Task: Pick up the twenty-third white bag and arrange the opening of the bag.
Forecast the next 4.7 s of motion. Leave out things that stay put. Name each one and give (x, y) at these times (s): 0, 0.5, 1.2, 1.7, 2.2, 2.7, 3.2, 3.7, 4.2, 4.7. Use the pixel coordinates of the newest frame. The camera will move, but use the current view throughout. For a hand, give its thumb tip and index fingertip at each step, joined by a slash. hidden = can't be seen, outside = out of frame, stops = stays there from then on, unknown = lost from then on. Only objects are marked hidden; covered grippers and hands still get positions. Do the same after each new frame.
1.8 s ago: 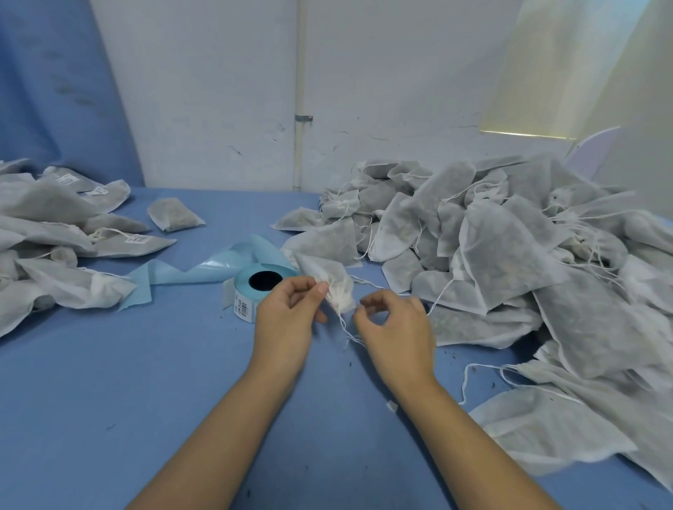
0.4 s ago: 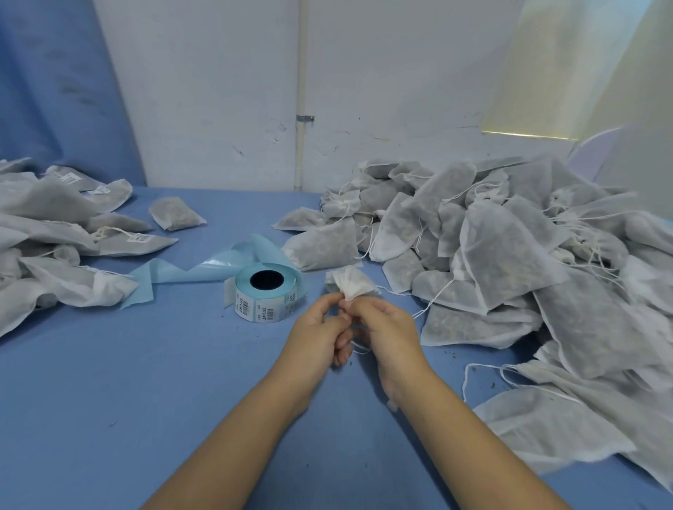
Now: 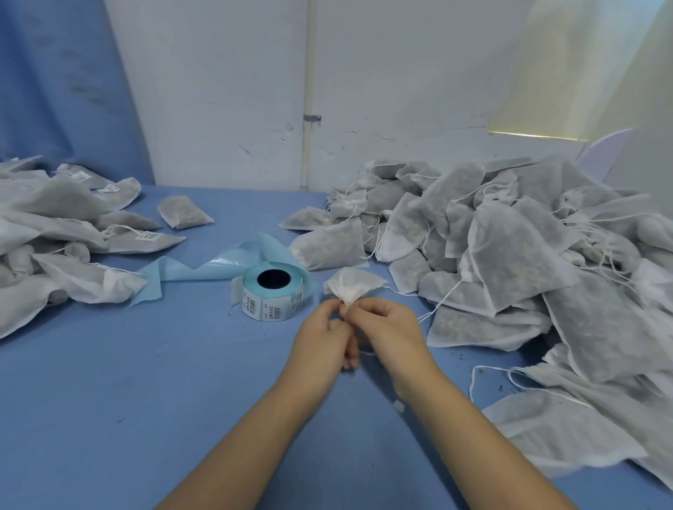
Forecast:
white drawstring bag: (352, 284) (352, 282) (354, 279) (338, 269) (366, 294) stops
left hand: (347, 323)/(359, 315) (354, 324)/(357, 296) (346, 313)/(344, 318) (357, 305)/(375, 292) (350, 302)/(359, 316) (348, 301)/(359, 305) (355, 302)/(363, 314) (346, 304)/(352, 315) (343, 304)/(349, 310) (347, 309)/(352, 317)
right hand: (340, 309)/(340, 323) (350, 310)/(347, 323) (373, 297)/(371, 311) (379, 311)/(362, 275) (364, 302)/(366, 297) (350, 315)/(351, 320) (367, 308)/(362, 315) (374, 303)/(371, 305) (378, 311)/(379, 316) (386, 308)/(390, 313)

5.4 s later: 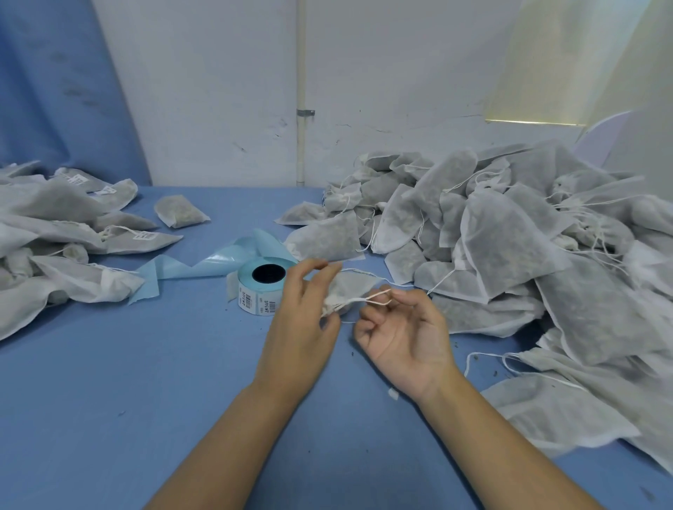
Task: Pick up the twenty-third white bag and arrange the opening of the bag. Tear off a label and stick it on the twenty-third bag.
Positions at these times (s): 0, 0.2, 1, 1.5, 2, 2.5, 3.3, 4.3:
white drawstring bag: (349, 288) (335, 283) (335, 292) (317, 272) (271, 328) (268, 333) (287, 337) (291, 333)
left hand: (325, 310)/(336, 268) (316, 299)/(320, 278) (306, 290)/(310, 253) (332, 270)/(318, 262) (258, 315)/(266, 315) (251, 314)/(274, 272) (279, 328)/(312, 303) (282, 325)/(314, 279)
right hand: (385, 295)/(384, 293) (379, 298)/(384, 295) (350, 301)/(359, 303) (338, 299)/(346, 299) (325, 305)/(311, 264) (302, 301)/(303, 298) (324, 296)/(331, 263) (362, 282)/(361, 280)

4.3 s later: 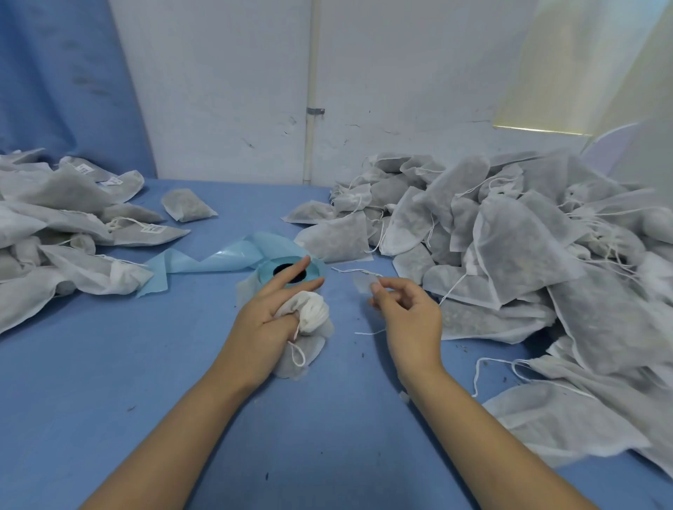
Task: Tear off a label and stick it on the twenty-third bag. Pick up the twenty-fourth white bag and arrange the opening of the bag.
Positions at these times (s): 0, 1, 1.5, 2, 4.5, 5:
white drawstring bag: (304, 332) (315, 301) (341, 289) (342, 286) hidden hidden
white barcode label: (365, 284) (334, 328) (353, 312) (352, 310) hidden hidden
left hand: (295, 324)/(328, 279) (328, 297)/(323, 282) (351, 300)/(346, 283) (332, 291)/(349, 309) unknown
right hand: (374, 283)/(374, 282) (322, 322)/(344, 268) (330, 306)/(342, 287) (338, 298)/(340, 283) unknown

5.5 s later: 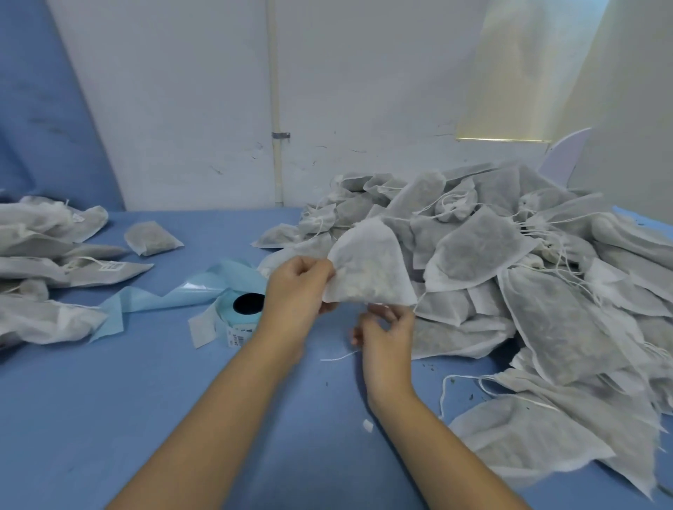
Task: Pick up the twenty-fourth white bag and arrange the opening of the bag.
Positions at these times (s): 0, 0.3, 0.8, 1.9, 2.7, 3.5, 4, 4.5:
white drawstring bag: (369, 267) (310, 323) (351, 295) (327, 311) (328, 308) (294, 303) (308, 308) (307, 317)
left hand: (328, 268)/(331, 273) (276, 302)/(278, 314) (316, 327)/(324, 322) (327, 351)/(343, 324) (320, 342)/(320, 344) (321, 335)/(328, 336) (333, 338)/(342, 340) (337, 339)/(340, 347)
right hand: (363, 314)/(379, 299) (334, 321)/(333, 287) (351, 300)/(340, 311) (335, 330)/(326, 331) (342, 322)/(339, 338) (344, 336)/(330, 303) (351, 319)/(340, 298) (347, 319)/(341, 303)

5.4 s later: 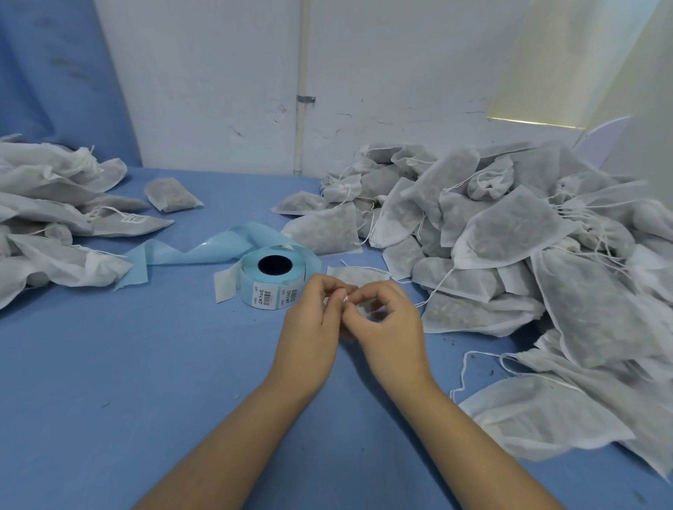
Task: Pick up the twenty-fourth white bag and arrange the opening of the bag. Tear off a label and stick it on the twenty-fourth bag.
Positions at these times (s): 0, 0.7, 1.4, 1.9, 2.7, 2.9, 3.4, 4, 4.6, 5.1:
white drawstring bag: (357, 278) (354, 281) (351, 284) (352, 292) (336, 274) (335, 277) (321, 263) (267, 323) (265, 325) (275, 328)
left hand: (341, 289)/(352, 292) (351, 293)/(363, 300) (349, 296)/(357, 302) (333, 308)/(333, 302) (290, 280)/(312, 246) (311, 270)/(312, 243) (332, 265)/(323, 257) (251, 318)/(263, 316) (245, 309)/(254, 324) (268, 308)/(293, 293)
right hand: (340, 304)/(345, 306) (373, 287)/(366, 292) (376, 281)/(375, 286) (381, 280)/(385, 288) (353, 290)/(359, 289) (354, 289)/(357, 290) (344, 286)/(346, 289) (321, 307)/(301, 259) (330, 289)/(328, 292) (347, 281)/(341, 280)

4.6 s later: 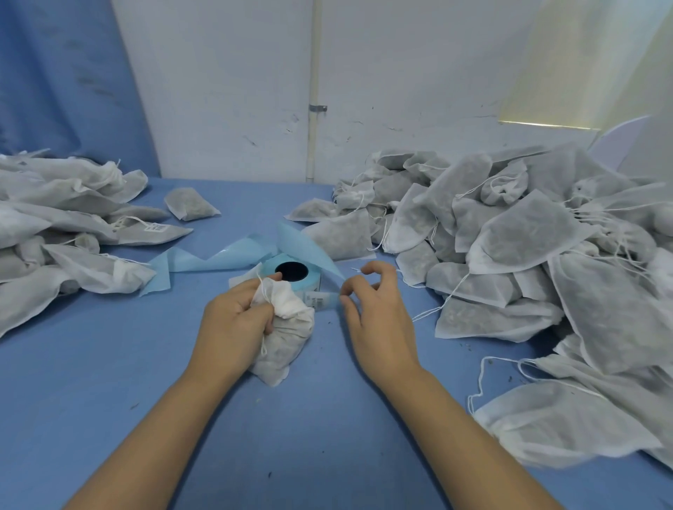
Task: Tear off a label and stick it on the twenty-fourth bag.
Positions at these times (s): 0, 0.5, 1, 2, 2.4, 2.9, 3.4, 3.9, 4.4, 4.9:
white drawstring bag: (283, 330) (294, 333) (294, 333) (304, 329) (325, 308) (312, 309) (310, 303) (334, 280) (334, 278) hidden
white barcode label: hidden hidden hidden (360, 284) (380, 287) (330, 335) (328, 324) (345, 302) (343, 297) hidden
left hand: (263, 314)/(273, 329) (286, 313)/(311, 299) (280, 322)/(309, 302) (291, 315)/(322, 302) (324, 305)/(325, 290) (316, 313)/(320, 294) (316, 304)/(320, 289) (348, 316)/(343, 298) (326, 296)/(343, 305) (262, 245)/(235, 216)
right hand: (346, 294)/(344, 297) (362, 287)/(357, 285) (313, 297)/(323, 280) (368, 285)/(363, 281) (390, 291)/(396, 271) (339, 321)/(337, 270) (302, 319)/(347, 257) (328, 295)/(344, 290) (352, 273)/(344, 292) (359, 289)/(336, 297)

